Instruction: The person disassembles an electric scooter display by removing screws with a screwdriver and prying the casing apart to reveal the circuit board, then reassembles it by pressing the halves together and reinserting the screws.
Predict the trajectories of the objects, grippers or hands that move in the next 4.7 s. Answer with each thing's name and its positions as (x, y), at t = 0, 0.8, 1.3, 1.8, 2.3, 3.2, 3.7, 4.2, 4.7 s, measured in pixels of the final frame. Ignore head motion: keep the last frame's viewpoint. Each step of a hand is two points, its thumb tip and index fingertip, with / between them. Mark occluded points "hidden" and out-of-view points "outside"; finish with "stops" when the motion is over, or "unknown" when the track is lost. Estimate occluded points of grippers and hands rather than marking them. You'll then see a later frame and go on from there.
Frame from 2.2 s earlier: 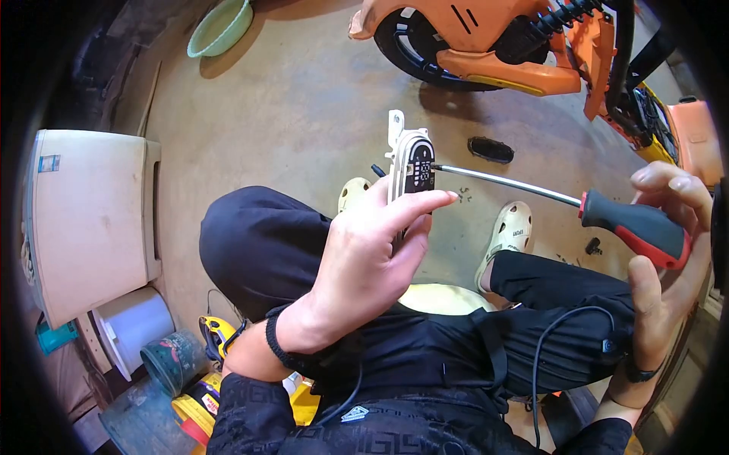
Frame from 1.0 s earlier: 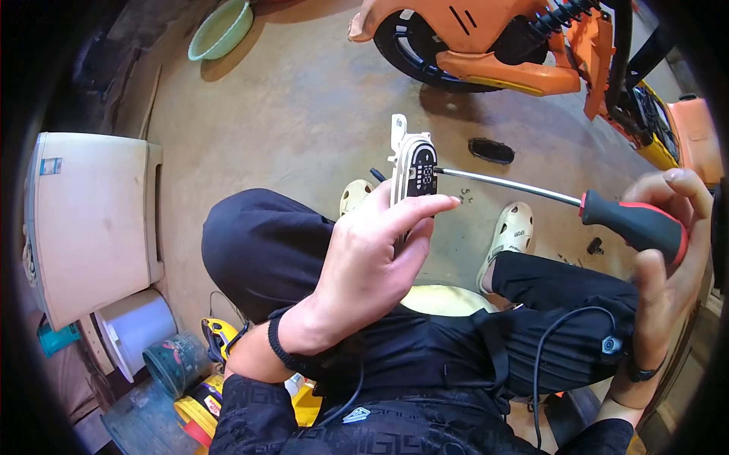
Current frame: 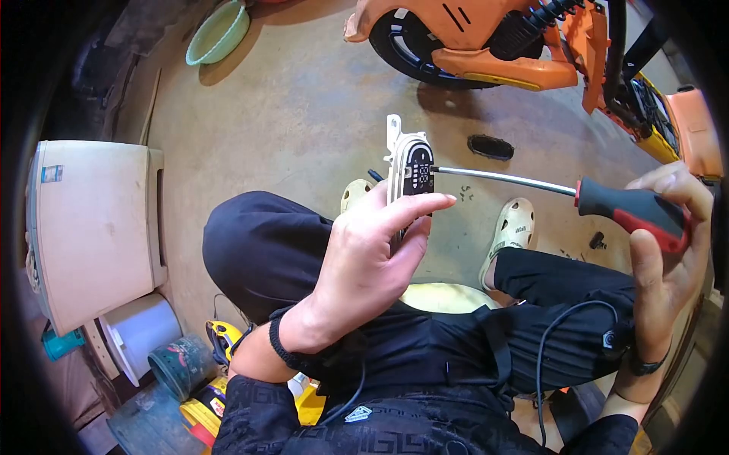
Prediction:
black and white scooter display: (412, 187) (411, 185) (414, 186) (418, 189) (412, 185) (399, 173) (380, 178) stops
red and black screwdriver: (592, 198) (588, 201) (590, 207) (596, 212) (591, 211) (607, 245) (498, 166) hidden hidden
left hand: (414, 225)/(441, 201) (416, 225)/(441, 200) (418, 225)/(443, 201) (421, 227)/(446, 205) (420, 225)/(445, 204) (408, 214)/(432, 187) (391, 222)/(414, 190) (388, 223)/(409, 194) (391, 225)/(414, 198)
right hand: (637, 244)/(662, 167) (638, 251)/(660, 158) (637, 273)/(665, 180) (652, 268)/(671, 177) (637, 263)/(672, 179) (636, 320)/(678, 255) (507, 166)/(511, 152) (490, 181)/(495, 171) (489, 181)/(494, 170)

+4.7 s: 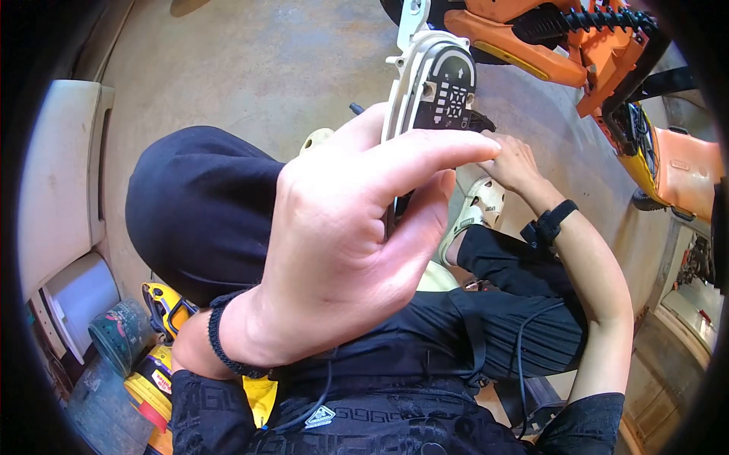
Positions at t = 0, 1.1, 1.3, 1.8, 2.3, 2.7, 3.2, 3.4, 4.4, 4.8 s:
black and white scooter display: (433, 118) (418, 103) (407, 93) (449, 97) (461, 102) (455, 107) (457, 117) (455, 107) (443, 117) (438, 78)
red and black screwdriver: hidden (553, 118) (640, 134) (664, 235) (658, 228) (654, 230) (647, 229) (663, 223) (641, 238) (637, 241)
small black screw: hidden hidden (500, 62) (493, 160) (500, 159) (495, 164) (491, 173) (495, 147) (466, 164) (469, 165)
left hand: (431, 179)/(475, 149) (419, 167)/(458, 149) (426, 159)/(460, 132) (495, 198)/(500, 119) (500, 184)/(516, 147) (483, 182)/(505, 152) (471, 188)/(498, 164) (471, 188)/(497, 135) (441, 156)/(475, 85) (436, 159)/(477, 92)
right hand: (478, 154)/(484, 144) (577, 120)/(575, 112) (682, 161)/(664, 141) unknown

